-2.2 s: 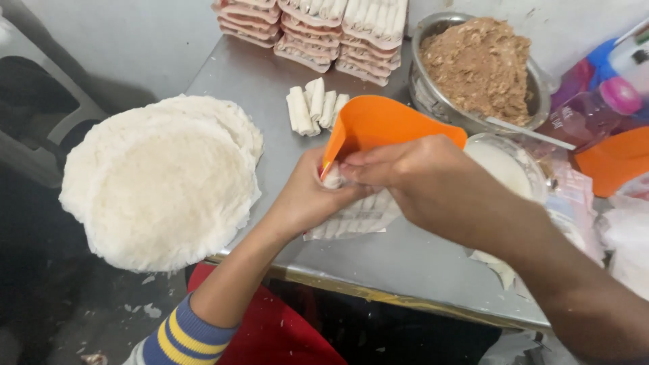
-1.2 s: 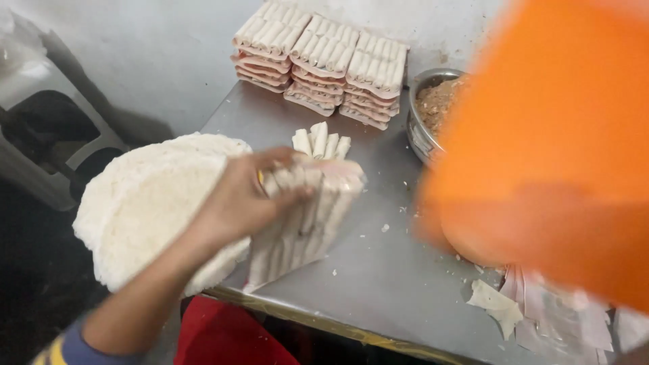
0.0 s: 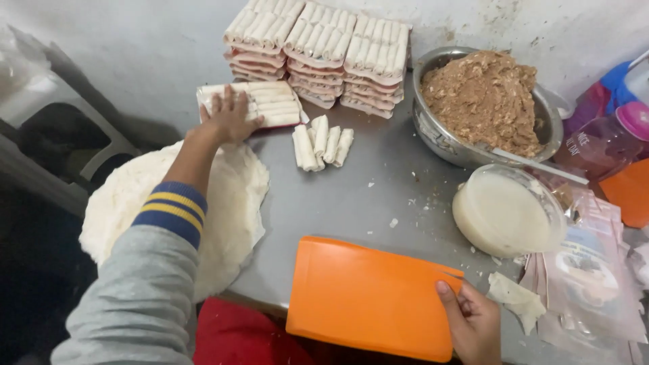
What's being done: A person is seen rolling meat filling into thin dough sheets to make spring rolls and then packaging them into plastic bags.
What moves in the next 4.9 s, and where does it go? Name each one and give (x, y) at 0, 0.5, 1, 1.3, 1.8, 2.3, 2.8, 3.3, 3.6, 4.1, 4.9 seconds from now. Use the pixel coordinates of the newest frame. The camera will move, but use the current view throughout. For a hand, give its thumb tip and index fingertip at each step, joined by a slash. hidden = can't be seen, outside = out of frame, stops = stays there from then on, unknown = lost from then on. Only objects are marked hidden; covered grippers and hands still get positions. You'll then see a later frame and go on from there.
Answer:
orange plastic sheet: (373, 299) (369, 302) (368, 302) (357, 291) stops
spring roll: hidden hidden (351, 203) (334, 273) (327, 252) (320, 250) (326, 252) (329, 248) (326, 245) (337, 233) (337, 233)
spring roll: hidden hidden hidden (361, 196) (345, 236) (323, 266) (329, 274) (319, 263) (320, 260) (335, 245) (335, 245)
spring roll: hidden hidden hidden (360, 200) (360, 200) (360, 200) (360, 200) (353, 254) (324, 273) (337, 258) (337, 258)
spring roll: hidden hidden hidden (355, 184) (355, 184) (355, 184) (355, 184) (355, 184) (355, 184) (368, 181) (344, 285)
left hand: (264, 116)/(243, 91) (351, 158)/(331, 141) (336, 209)/(344, 195) (311, 265)/(324, 258) (311, 256)/(319, 243) (323, 284)/(328, 259) (323, 280)/(323, 272) (313, 270)/(317, 263) (324, 291)/(318, 261) (319, 275)/(315, 255) (331, 269)/(327, 247)
right hand: (442, 287)/(470, 317) (437, 288)/(455, 318) (432, 287)/(430, 299) (438, 270)/(457, 227) (358, 239)/(357, 236) (334, 277)/(334, 265) (349, 244)/(347, 257) (371, 254)/(368, 246) (335, 280)/(333, 270) (389, 184)/(377, 186) (366, 287)/(360, 282)

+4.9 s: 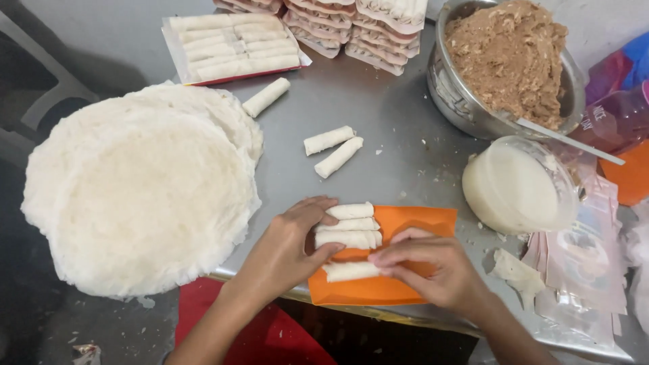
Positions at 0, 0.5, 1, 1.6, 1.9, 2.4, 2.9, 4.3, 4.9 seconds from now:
orange plastic sheet: (385, 253) (385, 253) (385, 253) (385, 253) (385, 253) (385, 253) (376, 246) (383, 157) (378, 152)
plastic bag of spring rolls: (235, 48) (235, 48) (235, 48) (235, 48) (235, 48) (235, 48) (235, 48) (235, 48) (256, 40)
spring roll: (350, 211) (350, 211) (350, 211) (350, 211) (350, 211) (350, 200) hidden (343, 107) (343, 107)
spring roll: (349, 225) (349, 225) (349, 225) (349, 225) (349, 225) (351, 212) hidden (340, 117) (340, 117)
spring roll: (348, 239) (348, 239) (348, 239) (348, 239) (348, 239) (354, 227) hidden (339, 126) (339, 126)
spring roll: (354, 271) (347, 251) (347, 251) (347, 251) (347, 251) (356, 244) hidden (337, 138) (337, 138)
spring roll: (339, 157) (333, 159) (346, 267) (348, 267) (355, 259) (356, 261) hidden (335, 150) (335, 150)
spring roll: (329, 140) (329, 140) (329, 140) (353, 193) (356, 278) (357, 279) hidden (332, 164) (332, 164)
spring roll: (267, 96) (267, 96) (267, 96) (267, 96) (267, 96) (267, 96) (257, 102) (396, 128) (396, 128)
left hand: (337, 251)/(333, 225) (341, 260)/(334, 231) (354, 283)/(341, 226) (343, 273)/(333, 223) (355, 254)/(342, 217) (345, 222)/(342, 186) (339, 203)/(343, 177) (205, 3)/outside (215, 8)/outside
right hand: (377, 271)/(371, 266) (366, 155)/(333, 145) (356, 269)/(356, 264) (367, 200)/(365, 184) (365, 294)/(363, 274) (365, 210)/(363, 179) (283, 112)/(255, 91) (375, 199)/(367, 189) (380, 192)/(367, 186)

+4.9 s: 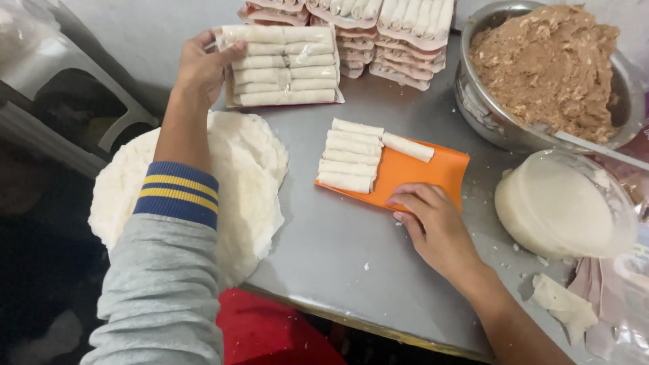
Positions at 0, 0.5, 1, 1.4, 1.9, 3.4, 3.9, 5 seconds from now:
plastic bag of spring rolls: (283, 67) (294, 78) (286, 69) (287, 67) (286, 65) (277, 78) stops
thin torn dough sheet: hidden hidden hidden hidden hidden hidden (487, 253) (412, 274)
small bunch of round dough sheets: (231, 208) (231, 208) (231, 208) (231, 208) (231, 208) (176, 225) (483, 235) (410, 268)
left hand: (246, 43)/(238, 33) (263, 79)/(250, 36) (255, 66)/(237, 25) (257, 63)/(239, 22) (257, 57)/(235, 11) (125, 208)/(106, 197) (365, 289)/(379, 264) (364, 307)/(360, 274)
right hand: (401, 210)/(388, 203) (402, 212)/(387, 206) (401, 213)/(388, 206) (400, 213)/(387, 205) (402, 214)/(388, 207) (375, 292)/(352, 285) (497, 336)/(515, 306) (439, 325)/(423, 287)

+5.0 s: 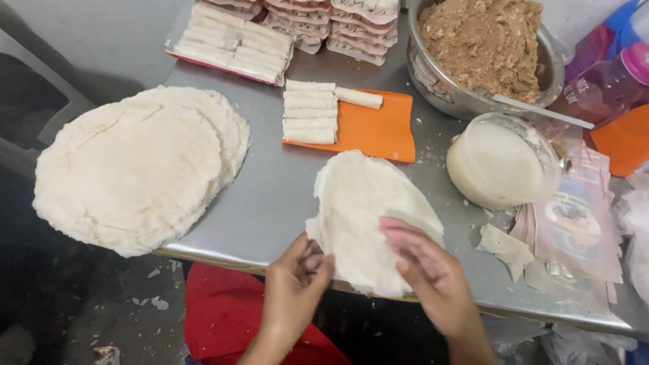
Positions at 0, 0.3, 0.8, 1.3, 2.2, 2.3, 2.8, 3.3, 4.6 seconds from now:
thin torn dough sheet: (373, 223) (379, 219) (394, 257) (365, 275) (359, 262) (367, 288) (393, 250) (392, 215) (397, 270)
small bunch of round dough sheets: (373, 223) (376, 220) (361, 260) (358, 276) (299, 261) (329, 261) (132, 146) (137, 154) (137, 154)
left hand: (332, 259)/(327, 231) (343, 267)/(330, 227) (306, 271)/(333, 243) (323, 265)/(334, 230) (286, 239)/(301, 228) (311, 261)/(329, 246) (78, 143)/outside (270, 195)/(270, 161) (379, 271)/(384, 207)
right hand: (397, 259)/(383, 232) (366, 277)/(363, 269) (400, 252)/(391, 232) (397, 237)/(408, 252) (366, 264)/(392, 180) (348, 267)/(369, 176) (426, 211)/(409, 222) (424, 256)/(420, 235) (463, 300)/(438, 248)

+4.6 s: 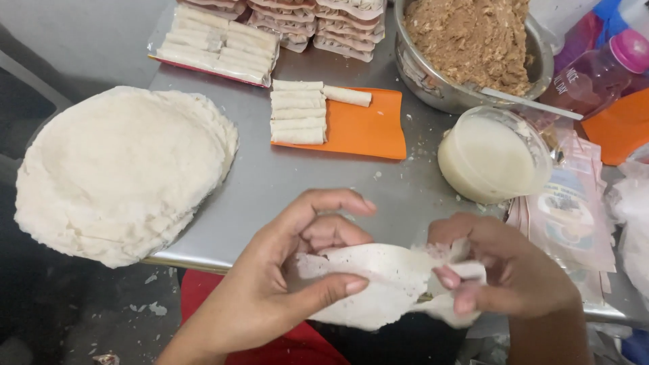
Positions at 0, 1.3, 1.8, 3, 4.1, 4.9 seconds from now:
thin torn dough sheet: (380, 284) (354, 246) (352, 231) stops
metal fork: (523, 101) (523, 101) (523, 101) (523, 101) (506, 79) (418, 235)
left hand: (365, 281)/(368, 214) (326, 208)/(312, 187) (336, 212)/(344, 196) (343, 293)/(350, 266) (339, 303)/(352, 274) (352, 270)/(366, 252)
right hand: (454, 305)/(428, 252) (366, 180)/(366, 170) (396, 154)/(395, 137) (356, 200)/(336, 184) (513, 73)/(501, 76) (434, 231)/(434, 233)

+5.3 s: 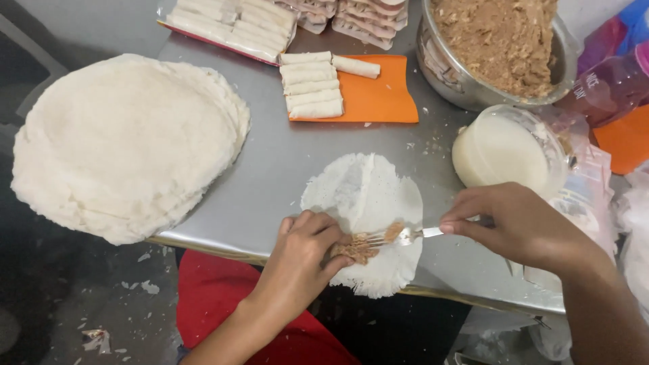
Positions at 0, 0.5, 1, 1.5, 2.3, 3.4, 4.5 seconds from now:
thin torn dough sheet: (363, 223) (363, 223) (363, 223) (363, 197) (361, 206) (360, 190) (368, 168)
metal fork: (421, 233) (400, 234) (547, 83) (540, 91) stops
left hand: (348, 266)/(348, 242) (357, 264)/(353, 239) (345, 265)/(353, 255) (359, 230)/(357, 216) (324, 248)/(324, 236) (352, 202)/(351, 199) (352, 169)/(358, 159)
right hand: (443, 230)/(441, 234) (409, 230)/(407, 238) (579, 86)/(550, 87) (362, 228)/(361, 211) (410, 243)/(399, 226) (366, 195)/(364, 200) (375, 169)/(375, 168)

